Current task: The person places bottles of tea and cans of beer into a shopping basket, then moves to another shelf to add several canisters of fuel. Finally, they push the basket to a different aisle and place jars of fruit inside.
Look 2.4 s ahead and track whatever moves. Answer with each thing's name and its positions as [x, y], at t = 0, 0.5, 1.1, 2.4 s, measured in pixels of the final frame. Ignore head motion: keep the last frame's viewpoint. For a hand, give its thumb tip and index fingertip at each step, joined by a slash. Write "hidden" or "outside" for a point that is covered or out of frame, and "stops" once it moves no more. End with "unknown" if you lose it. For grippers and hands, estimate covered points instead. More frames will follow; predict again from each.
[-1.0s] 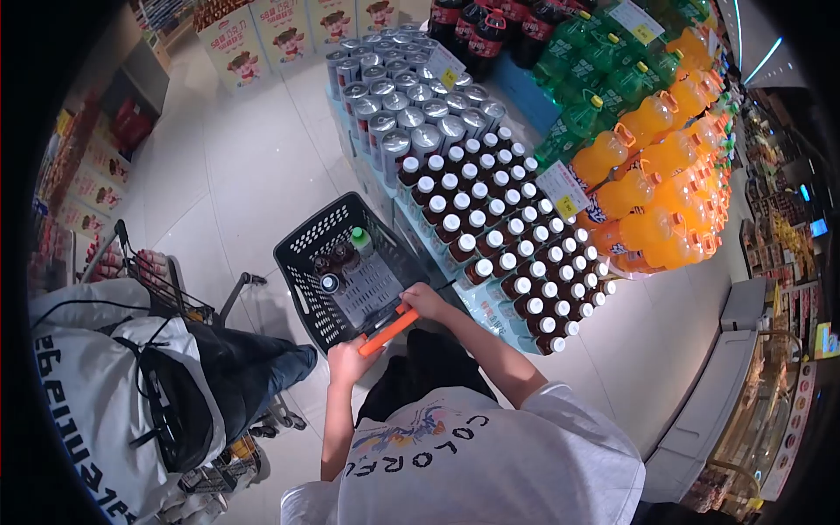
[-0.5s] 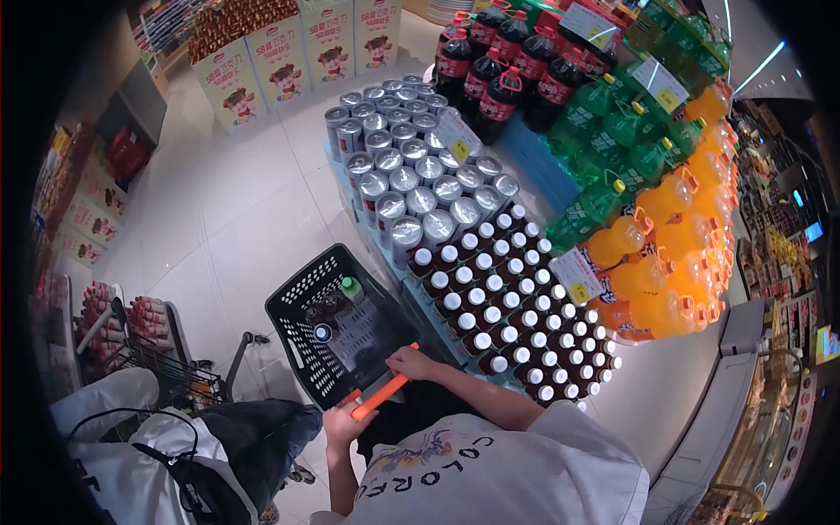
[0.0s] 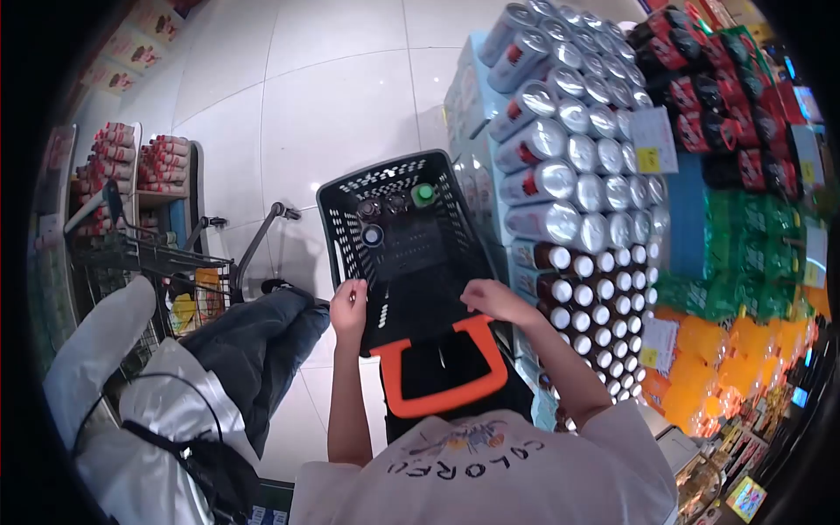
dark brown drink bottle: [369, 210] [366, 221] [366, 221] [399, 238]
dark brown drink bottle: [395, 205] [396, 217] [396, 216] [429, 256]
left hand: [366, 283]/[365, 287] [380, 220]/[369, 204] [373, 213]/[370, 207] [416, 232]/[413, 236]
right hand: [460, 299]/[464, 301] [397, 214]/[400, 195] [394, 213]/[395, 209] [432, 260]/[437, 260]

